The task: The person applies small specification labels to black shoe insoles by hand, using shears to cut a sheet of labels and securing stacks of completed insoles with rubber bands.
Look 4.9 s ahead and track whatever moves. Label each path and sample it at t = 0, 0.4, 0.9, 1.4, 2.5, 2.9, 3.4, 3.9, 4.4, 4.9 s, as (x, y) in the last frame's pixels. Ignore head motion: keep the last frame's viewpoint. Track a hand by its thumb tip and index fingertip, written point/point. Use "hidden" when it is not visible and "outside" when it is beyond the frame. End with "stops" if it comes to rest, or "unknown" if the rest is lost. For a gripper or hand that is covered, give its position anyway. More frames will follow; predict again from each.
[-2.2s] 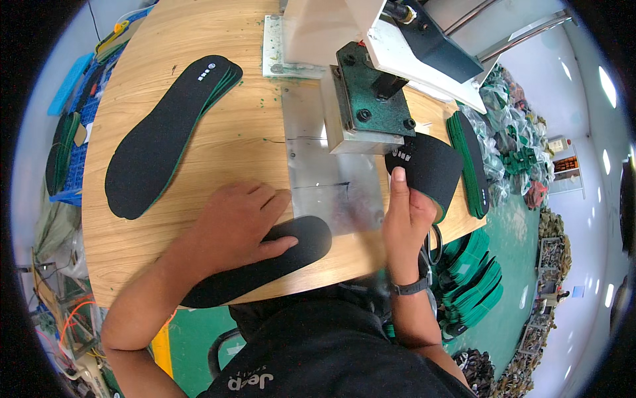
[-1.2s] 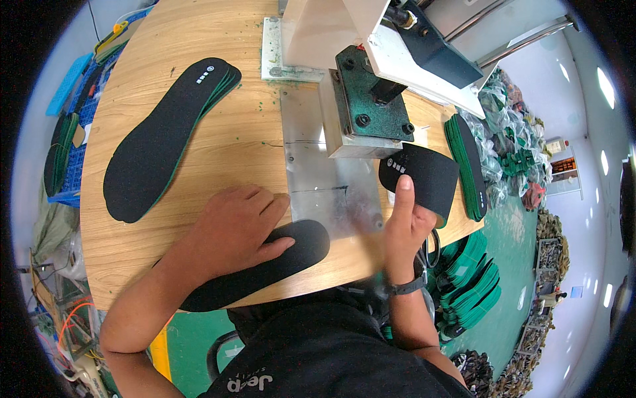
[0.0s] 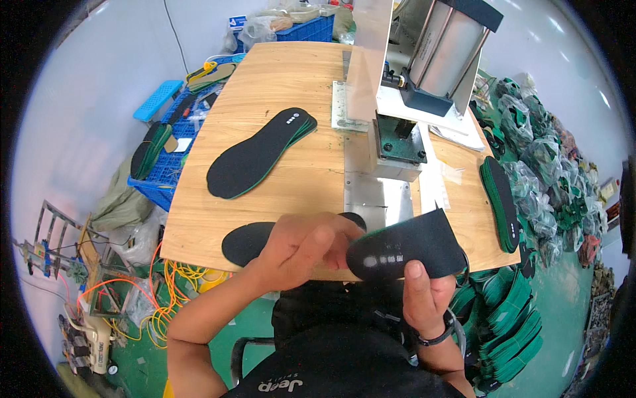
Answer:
black insole with green underside: (415, 246) (363, 274) (216, 156) (253, 141) stops
black insole with green underside: (266, 239) (266, 239) (266, 239) (322, 232) (346, 196) stops
black shears: (447, 251) (447, 251) (445, 241) (443, 238) (481, 230) stops
translucent label sheet: (452, 174) (452, 174) (452, 174) (452, 174) (452, 180) (452, 248) (444, 257) (437, 269) (402, 259) (434, 251)
yellow rubber band: hidden hidden (472, 233) (466, 240) (504, 229) (521, 224) (472, 256) hidden hidden hidden
left hand: (348, 246)/(358, 234) (312, 282)/(309, 243) (199, 140)/(201, 145) (313, 261)/(322, 229) (397, 242)/(411, 231) (450, 245)/(445, 244) (432, 255)/(430, 253) (427, 265)/(421, 261) (394, 246)/(396, 246) (343, 212)/(347, 182)
right hand: (405, 264)/(397, 243) (346, 340)/(360, 330) (441, 237)/(443, 232) (435, 246)/(451, 229) (459, 194)/(465, 189) (479, 247)/(502, 207) (449, 264)/(448, 257) (433, 274)/(434, 264) (390, 290)/(405, 271) (445, 245)/(439, 245)

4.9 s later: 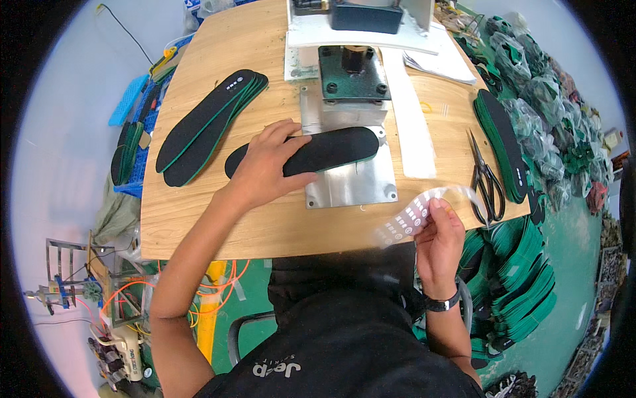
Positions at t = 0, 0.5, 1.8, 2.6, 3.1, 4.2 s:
black insole with green underside: (310, 153) (305, 149) (304, 146) (305, 146) (303, 145) (299, 146)
translucent label sheet: (421, 210) (366, 180) (361, 189) (363, 192) (365, 191) (427, 190)
left hand: (308, 173)/(308, 137) (301, 173)/(312, 137) (292, 167)/(301, 138) (290, 167)/(303, 141) (291, 166)/(303, 140) (296, 157)/(302, 136)
right hand: (437, 201)/(429, 201) (372, 168)/(371, 183) (366, 171)/(370, 192) (366, 174)/(373, 195) (365, 172)/(375, 192) (435, 165)/(442, 170)

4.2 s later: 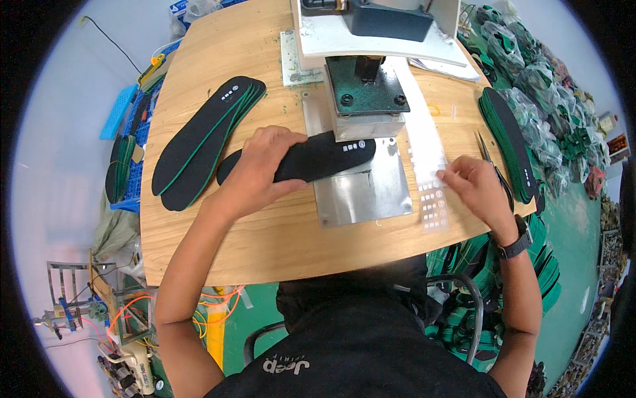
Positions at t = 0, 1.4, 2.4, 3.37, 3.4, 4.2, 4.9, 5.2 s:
black insole with green underside: (301, 161) (202, 143) hidden hidden hidden hidden hidden hidden
stack of black and green insoles: (207, 151) (197, 132) (174, 273) (191, 258) (192, 255) outside (488, 226) (521, 256)
stack of black and green insoles: (509, 142) (504, 138) (184, 231) (178, 236) (179, 233) outside (468, 256) (515, 252)
yellow rubber band: hidden hidden hidden hidden hidden (281, 375) (497, 277) (493, 307)
left hand: (299, 174)/(303, 150) (199, 164)/(188, 118) (187, 267)/(173, 253) (211, 287)/(153, 230) (212, 286)/(156, 228) (275, 350)/(279, 348) (455, 350)/(450, 342) (445, 337)/(455, 326)
right hand: (443, 173)/(449, 177) (497, 143)/(506, 141) (195, 265)/(199, 230) (217, 263)/(165, 208) (215, 263)/(163, 210) outside (457, 301)/(509, 226) (519, 276)/(535, 210)

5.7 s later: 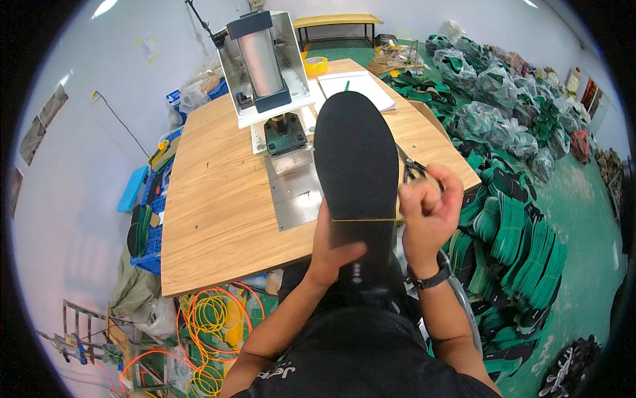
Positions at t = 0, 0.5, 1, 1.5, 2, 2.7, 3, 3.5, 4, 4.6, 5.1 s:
stack of black and green insoles: (356, 187) (463, 191) (595, 221) hidden hidden hidden hidden hidden hidden hidden hidden
stack of black and green insoles: (358, 189) (491, 202) (583, 244) hidden hidden hidden hidden hidden hidden hidden hidden
yellow rubber band: (366, 220) (449, 253) (591, 212) hidden hidden hidden hidden hidden hidden hidden hidden
banded bundle of green insoles: (139, 230) (139, 230) (139, 230) (139, 230) (139, 230) (141, 222) (146, 223) (149, 222) (184, 231) (209, 224) (210, 228)
left hand: (366, 247)/(338, 190) (421, 267)/(432, 199) (280, 231)/(284, 233) (140, 277)/(137, 270) (145, 264)/(143, 261) (145, 237)/(132, 235) (155, 232)/(143, 225) (156, 233)/(137, 228) (154, 247)/(149, 204) (211, 251)/(186, 225) (206, 254)/(185, 230)
right hand: (399, 187)/(430, 166) (467, 249)/(491, 220) (550, 204)/(583, 246) (381, 84)/(399, 43) (242, 299)/(225, 269) (233, 281)/(217, 272) (231, 287)/(213, 270) (227, 290)/(208, 271) (220, 296)/(197, 272) (222, 268)/(221, 213) (231, 256)/(225, 212)

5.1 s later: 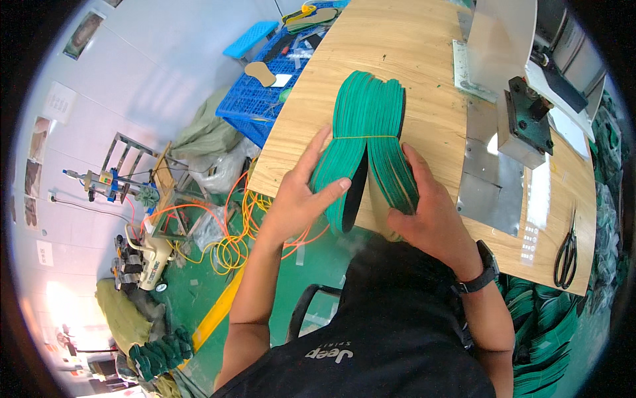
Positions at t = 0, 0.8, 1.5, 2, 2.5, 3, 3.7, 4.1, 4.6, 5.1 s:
banded bundle of green insoles: (366, 144) (367, 112) (390, 50) stops
stack of black and green insoles: (392, 169) (390, 129) (455, 193) (406, 181) (423, 194) (428, 207) (430, 202) (432, 197) (428, 204) (452, 216)
left hand: (348, 182)/(330, 130) (353, 121)/(337, 75) (427, 194)/(463, 159) (388, 238)/(417, 149) (380, 210)/(388, 151) (375, 212)/(383, 161) (366, 204)/(367, 153) (365, 203)/(362, 148) (364, 198)/(356, 145) (383, 167)/(386, 146)
right hand: (386, 209)/(409, 145) (390, 182)/(407, 157) (467, 238)/(477, 197) (445, 250)/(440, 196) (462, 234)/(479, 182) (464, 241)/(490, 190) (475, 251)/(482, 206) (476, 247)/(490, 193) (477, 243)/(485, 213) (502, 245)/(521, 202)

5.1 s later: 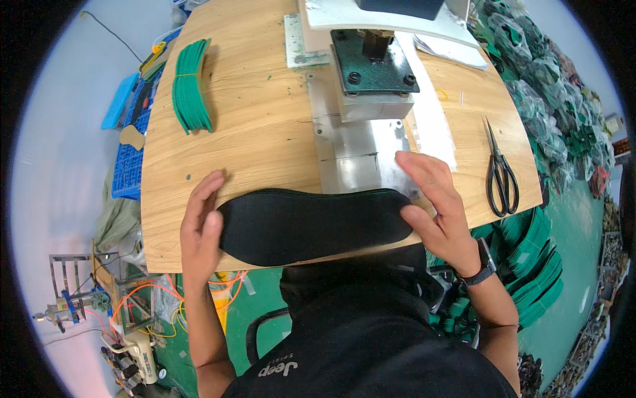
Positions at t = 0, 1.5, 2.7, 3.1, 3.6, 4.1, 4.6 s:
stack of black and green insoles: (313, 225) (313, 224) (303, 163) (301, 155) (299, 135) stops
left hand: (218, 213)/(224, 181) (244, 280)/(185, 185) (240, 210)/(214, 130) (239, 195)/(217, 121) (240, 171)/(222, 101) (236, 174)/(223, 105) (186, 179)/(189, 162)
right hand: (395, 224)/(401, 164) (395, 246)/(409, 189) (386, 181)/(397, 134) (387, 172)/(396, 130) (388, 150)/(395, 120) (389, 149)/(395, 119) (443, 179)/(448, 163)

